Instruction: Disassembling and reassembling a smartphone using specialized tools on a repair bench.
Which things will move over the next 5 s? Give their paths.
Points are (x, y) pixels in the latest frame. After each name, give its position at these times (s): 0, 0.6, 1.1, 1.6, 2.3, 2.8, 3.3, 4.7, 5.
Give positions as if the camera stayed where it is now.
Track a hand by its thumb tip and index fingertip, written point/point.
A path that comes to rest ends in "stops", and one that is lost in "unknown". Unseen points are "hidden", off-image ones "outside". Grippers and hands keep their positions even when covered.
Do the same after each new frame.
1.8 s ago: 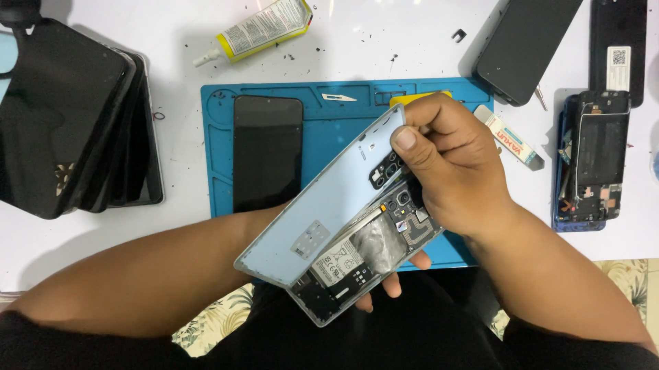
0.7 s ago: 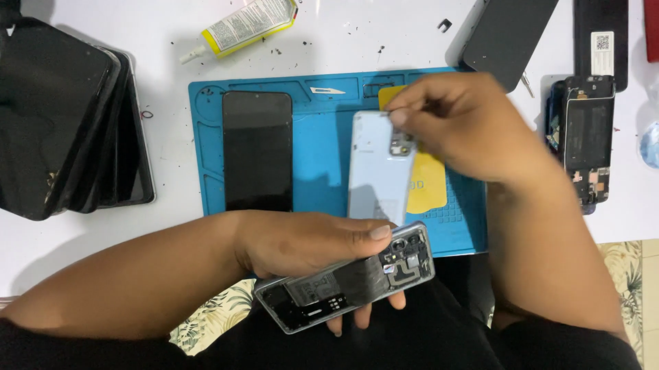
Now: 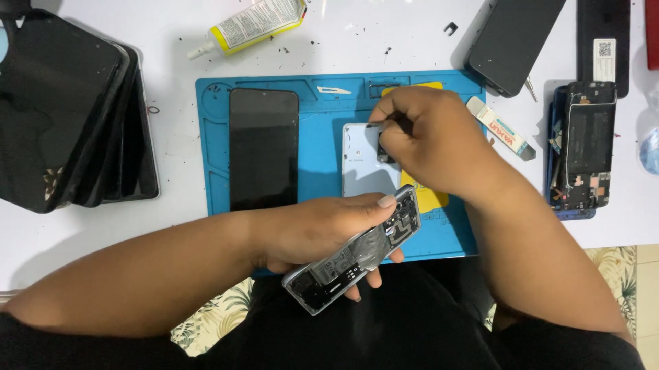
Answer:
light blue phone back cover: (369, 170) (360, 161) (364, 167) (367, 171) (351, 156) (348, 152) (347, 178) stops
opened smartphone with exposed battery: (353, 252) (358, 232) (371, 174) (436, 172) (418, 174) (418, 176) (418, 176) (416, 167) (416, 167)
silver screwdriver with red cap: hidden (466, 147) hidden hidden hidden (485, 156) (481, 102) (506, 72) (506, 70)
left hand: (397, 199)/(412, 214) (379, 167)/(420, 204) (332, 120)/(401, 146) (370, 273)/(397, 211) (352, 241)/(373, 214) (396, 265)/(370, 228) (410, 261)/(432, 255) (399, 262)/(426, 255) (395, 262)/(427, 257)
right hand: (392, 125)/(373, 132) (443, 63)/(456, 62) (391, 129)/(374, 107) (450, 123)/(437, 118) (434, 130)/(430, 109) (468, 118)/(496, 139) (480, 117)/(497, 123) (484, 93)/(528, 34) (488, 90)/(525, 36)

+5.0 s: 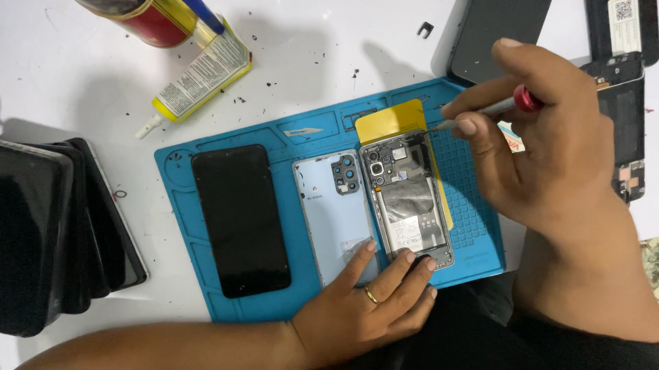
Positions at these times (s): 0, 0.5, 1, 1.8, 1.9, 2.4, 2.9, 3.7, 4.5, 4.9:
silver screwdriver with red cap: (484, 112) (480, 115) (489, 145) (486, 138) (490, 141) (477, 127) (475, 128) (471, 129) (484, 101) (487, 96)
left hand: (402, 299)/(434, 294) (402, 299)/(434, 293) (409, 302)/(434, 293) stops
right hand: (471, 118)/(505, 56) (460, 123)/(495, 67) (431, 146)/(445, 119) (439, 137)/(449, 100) (452, 130)/(443, 106) (470, 135)/(453, 90) (441, 151)/(442, 106) (469, 132)/(458, 100) (475, 107)/(502, 35) (476, 104)/(511, 28)

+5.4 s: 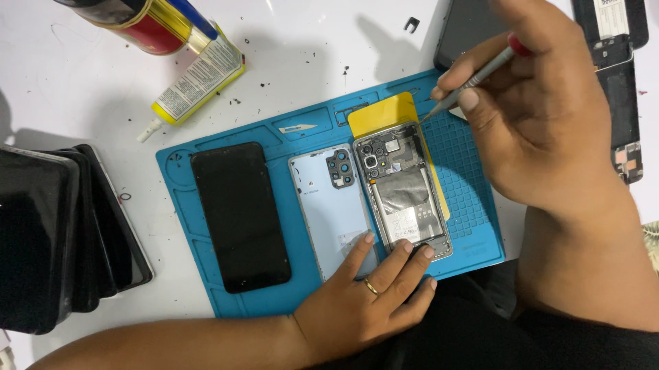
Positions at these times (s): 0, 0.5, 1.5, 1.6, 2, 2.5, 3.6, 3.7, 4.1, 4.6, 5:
silver screwdriver with red cap: (474, 79) (476, 69) (458, 105) (453, 112) (457, 111) (475, 98) (439, 163) (436, 166) (428, 183) stops
yellow screen protector card: (384, 114) (384, 114) (384, 114) (384, 114) (384, 114) (384, 114) (384, 114) (384, 114) (382, 119) (385, 122) (389, 128)
left hand: (410, 295)/(431, 285) (407, 293)/(431, 284) (407, 294)/(433, 285) (409, 294)/(432, 284) (409, 294)/(432, 285) (408, 295)/(432, 285) (408, 292)/(431, 285) (409, 294)/(431, 286) (414, 304)/(431, 289) (417, 307)/(429, 293) (420, 311)/(422, 302)
right hand: (462, 85)/outside (462, 75)/outside (466, 111)/(464, 52) (443, 122)/(439, 85) (449, 120)/(446, 67) (468, 103)/(510, 12) (441, 125)/(427, 79) (441, 121)/(415, 73) (430, 128)/(400, 89) (418, 117)/(417, 119) (425, 127)/(438, 139)

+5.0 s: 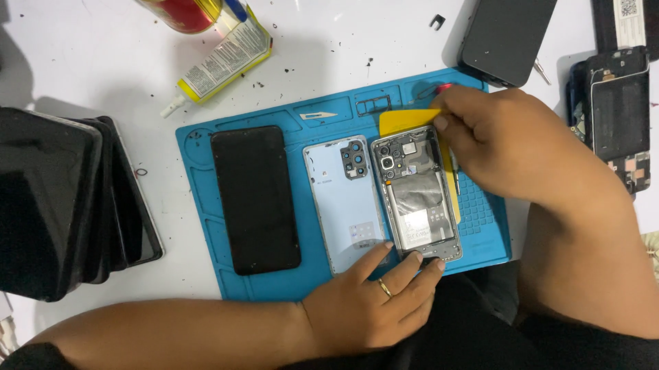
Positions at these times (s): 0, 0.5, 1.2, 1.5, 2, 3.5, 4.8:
opened smartphone with exposed battery: (416, 195) (418, 207) (418, 206) (414, 206) (406, 204) (421, 187) (414, 214)
silver screwdriver with red cap: (454, 160) (464, 137) (470, 133) stops
left hand: (429, 301)/(431, 293) (430, 306)/(435, 293) (429, 300)/(431, 292) (428, 308)/(431, 294) (413, 298)/(427, 302) (408, 299)/(428, 293) (417, 304)/(436, 291)
right hand: (444, 122)/(456, 134) (479, 124)/(464, 113) (467, 127)/(484, 109) (399, 201)/(415, 119) (377, 221)/(414, 144) (391, 174)/(423, 128) (375, 188)/(417, 154)

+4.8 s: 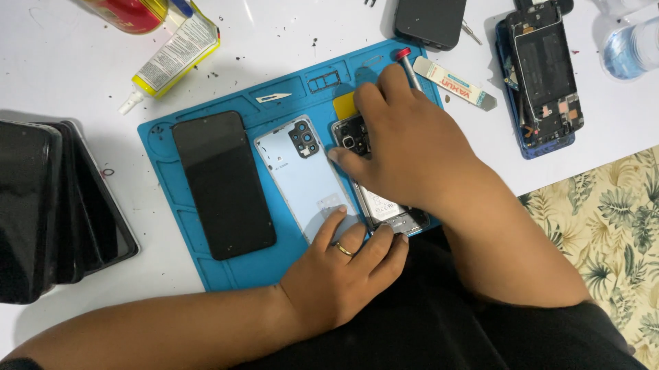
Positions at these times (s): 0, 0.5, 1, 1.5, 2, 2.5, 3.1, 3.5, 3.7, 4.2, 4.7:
silver screwdriver with red cap: (414, 80) (414, 80) (414, 80) (434, 58) (412, 67) (407, 82) (415, 70) (398, 79) (396, 81) (368, 94) (362, 96)
left hand: (389, 255)/(405, 240) (387, 252)/(403, 240) (384, 244)/(400, 237) stops
right hand: (336, 155)/(369, 117) (498, 85)/(557, 14) (436, 83)/(433, 47) (425, 81)/(465, 30) (418, 95)/(447, 34) (408, 102)/(434, 63) (434, 96)/(460, 23) (416, 102)/(439, 37) (412, 104)/(432, 43) (372, 110)/(380, 86) (370, 114)/(377, 90)

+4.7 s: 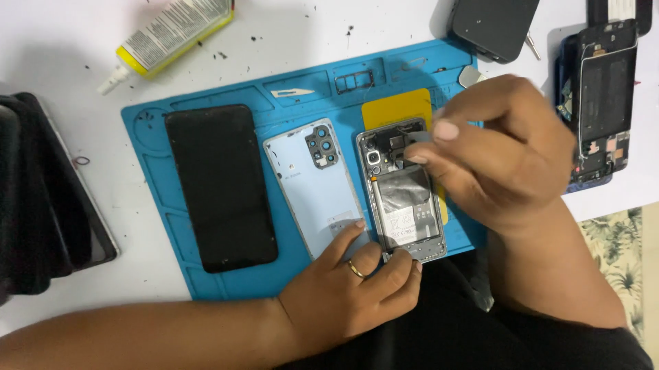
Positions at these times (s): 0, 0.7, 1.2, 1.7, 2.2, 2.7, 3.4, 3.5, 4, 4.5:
silver screwdriver with red cap: (422, 137) (436, 141) (438, 142) (470, 131) (450, 139) (448, 141) (473, 128) (473, 130) (563, 95) (475, 115)
left hand: (401, 274)/(415, 271) (402, 271)/(417, 270) (401, 275)/(417, 272) (403, 274)/(417, 271) (408, 268)/(419, 263) (376, 257)/(416, 245) (401, 288)/(402, 239) (399, 281)/(402, 240) (391, 289)/(406, 241) (383, 291)/(406, 238)
right hand: (414, 144)/(436, 125) (428, 167)/(454, 135) (419, 157)/(454, 144) (462, 138)/(494, 95) (438, 159)/(471, 139) (436, 145)/(476, 129) (464, 134)/(512, 88) (468, 136)/(510, 92) (508, 116)/(560, 52) (492, 134)/(503, 104)

